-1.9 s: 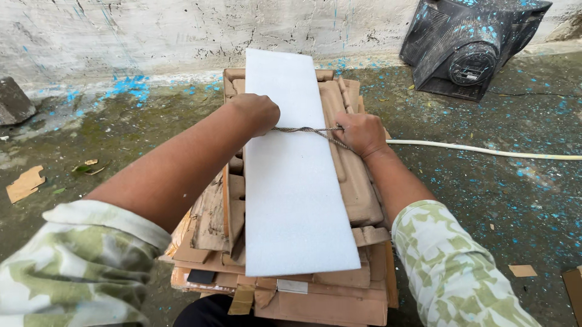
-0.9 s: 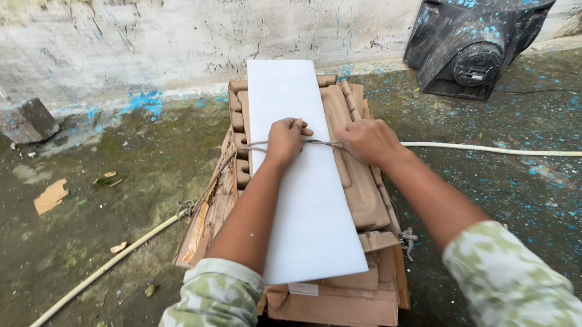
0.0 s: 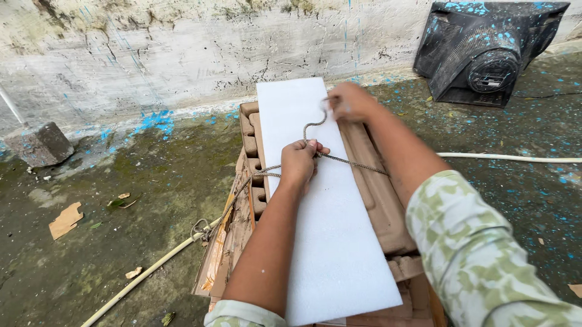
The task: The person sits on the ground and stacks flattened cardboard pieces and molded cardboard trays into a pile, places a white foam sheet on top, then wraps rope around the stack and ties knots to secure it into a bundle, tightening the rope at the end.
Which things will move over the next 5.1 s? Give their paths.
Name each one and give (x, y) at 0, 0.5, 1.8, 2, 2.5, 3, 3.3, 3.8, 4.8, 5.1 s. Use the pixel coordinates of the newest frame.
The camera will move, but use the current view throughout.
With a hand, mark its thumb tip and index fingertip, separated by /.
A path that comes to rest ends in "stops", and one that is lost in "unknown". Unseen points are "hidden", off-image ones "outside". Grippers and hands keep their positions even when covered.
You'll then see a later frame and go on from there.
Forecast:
brown twisted rope: (318, 153) (321, 156) (316, 154) (319, 158) (315, 157) (315, 157) (317, 159) (320, 162) (327, 158) (329, 159)
left hand: (314, 140)/(321, 147) (311, 139)/(317, 148) (325, 149)/(317, 167) (320, 155)/(318, 167) (316, 156)/(311, 161) (318, 154)/(317, 154) (317, 153)/(314, 160) (316, 149)/(318, 164) (324, 147)/(326, 164) (324, 146)/(320, 162)
right hand: (332, 120)/(330, 108) (327, 143)/(322, 130) (324, 151)/(321, 154) (322, 157)/(323, 157) (321, 157)/(321, 158) (321, 160)/(320, 158) (320, 157)/(322, 155) (326, 157)/(326, 152) (330, 161)/(329, 169) (340, 150)/(339, 167)

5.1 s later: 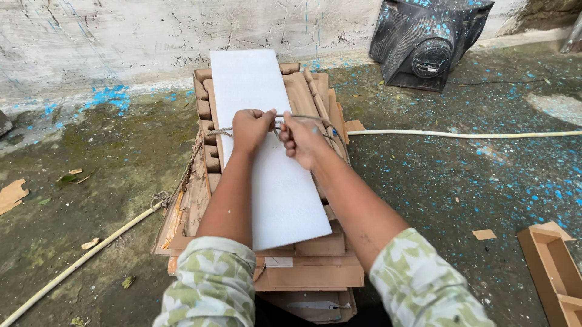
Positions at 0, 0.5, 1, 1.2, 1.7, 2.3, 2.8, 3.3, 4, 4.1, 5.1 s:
brown twisted rope: (277, 123) (268, 127) (272, 141) (273, 143) (271, 142) (269, 121) (276, 129) (271, 140) (224, 127) (220, 128) (186, 162)
left hand: (273, 110)/(270, 125) (261, 99)/(260, 98) (271, 108)/(264, 107) (263, 133)/(245, 125) (229, 160)/(225, 165) (239, 79)/(242, 68) (237, 79)/(243, 76) (205, 88)/(215, 97) (129, 123)/(113, 124) (126, 126)/(105, 128) (165, 226)/(168, 222)
right hand: (286, 115)/(285, 129) (282, 135)/(288, 147) (288, 170)/(296, 175) (289, 173)/(299, 178) (288, 169)/(300, 170) (299, 86)/(292, 93) (292, 127)/(288, 140) (273, 166)/(287, 171) (261, 202)/(262, 180) (240, 197)/(236, 178) (183, 176)/(174, 186)

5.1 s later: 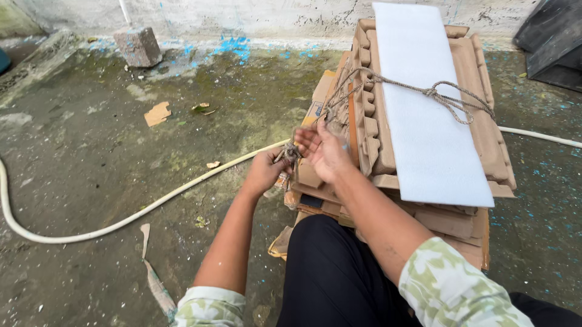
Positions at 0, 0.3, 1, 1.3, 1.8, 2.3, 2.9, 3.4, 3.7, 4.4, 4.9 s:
brown twisted rope: (327, 107) (326, 113) (397, 153) (404, 159) (377, 166) (371, 138) (421, 172) (412, 188) (409, 186) (413, 193) (469, 184)
left hand: (294, 160)/(296, 159) (311, 160)/(314, 161) (385, 164)/(389, 151) (397, 164)/(396, 155) (372, 175)/(366, 174) (366, 151)/(369, 134) (408, 172)/(407, 166) (386, 156)/(387, 155) (392, 161)/(396, 172) (391, 164)/(395, 173) (451, 183)/(460, 193)
right hand: (321, 120)/(311, 127) (312, 163)/(308, 152) (410, 156)/(407, 133) (417, 160)/(415, 135) (390, 168)/(395, 143) (398, 151)/(384, 144) (442, 171)/(439, 168) (430, 209)/(441, 204) (431, 196)/(423, 191) (451, 209)/(433, 185) (538, 198)/(520, 169)

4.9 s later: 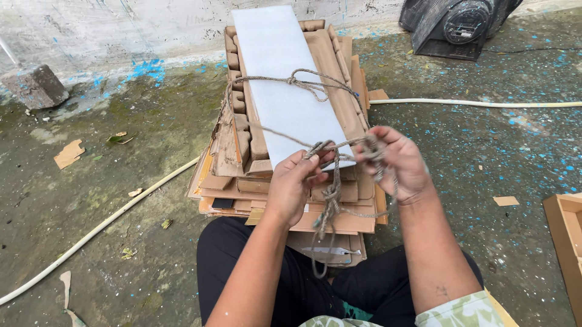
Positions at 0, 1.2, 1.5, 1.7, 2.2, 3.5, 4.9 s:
brown twisted rope: (329, 153) (333, 184) (343, 190) (333, 198) (344, 249) (332, 233) (327, 215)
left hand: (312, 155)/(320, 162) (333, 193)/(319, 207) (312, 187)/(318, 193) (300, 204)/(306, 211) (349, 296)/(357, 293) (272, 227)/(326, 246) (285, 233)/(273, 225)
right hand: (381, 151)/(369, 131) (450, 137)/(435, 149) (446, 178)/(434, 190) (422, 202)/(412, 210) (355, 237)/(353, 209) (372, 233)/(374, 227) (431, 202)/(404, 204)

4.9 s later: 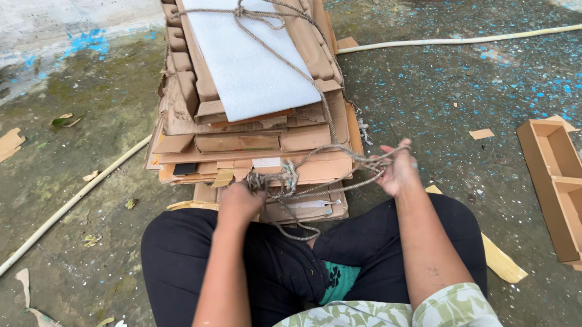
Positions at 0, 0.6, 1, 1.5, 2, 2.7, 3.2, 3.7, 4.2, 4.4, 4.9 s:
brown twisted rope: (305, 168) (308, 182) (300, 176) (316, 176) (293, 168) (298, 187) (308, 167) (313, 136) (364, 92) (364, 104) (355, 116)
cardboard stack topped with white foam sheet: (255, 71) (255, 71) (255, 71) (255, 71) (255, 71) (255, 71) (245, 68) (246, 48) (242, 42) (242, 45) (241, 61)
left hand: (262, 191)/(248, 186) (296, 178)/(297, 179) (271, 170)/(277, 171) (307, 192)/(300, 193) (246, 164)/(247, 159) (269, 169)/(269, 148) (225, 130)/(227, 109) (235, 105)/(232, 83) (284, 100)/(270, 76) (357, 134)/(312, 98) (348, 133)/(355, 137)
right hand: (410, 140)/(382, 147) (355, 198)/(324, 179) (363, 205)/(334, 192) (310, 189)/(317, 157) (336, 169)/(346, 168) (295, 201)/(302, 170) (333, 162)/(329, 141) (332, 146)/(334, 144) (416, 80)/(405, 80) (407, 61)/(401, 49) (448, 73)/(431, 78)

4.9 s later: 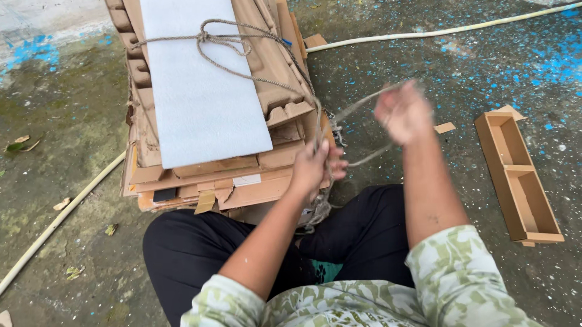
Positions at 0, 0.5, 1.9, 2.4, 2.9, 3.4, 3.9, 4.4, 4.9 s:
brown twisted rope: (329, 127) (344, 137) (349, 137) (355, 150) (351, 139) (338, 142) (342, 145) (344, 153) (331, 143)
left hand: (323, 144)/(331, 147) (367, 112)/(346, 97) (352, 146)/(352, 158) (338, 174)/(339, 161) (330, 154)/(336, 158) (306, 140)/(310, 151) (321, 144)/(326, 144) (312, 150)/(298, 136) (318, 143)/(321, 146)
right hand: (411, 83)/(396, 88) (345, 147)/(339, 155) (362, 132)/(362, 125) (388, 119)/(379, 126) (383, 123)/(383, 129) (351, 162)/(368, 175) (352, 136)/(344, 133) (351, 154)/(341, 145) (341, 142)/(338, 139)

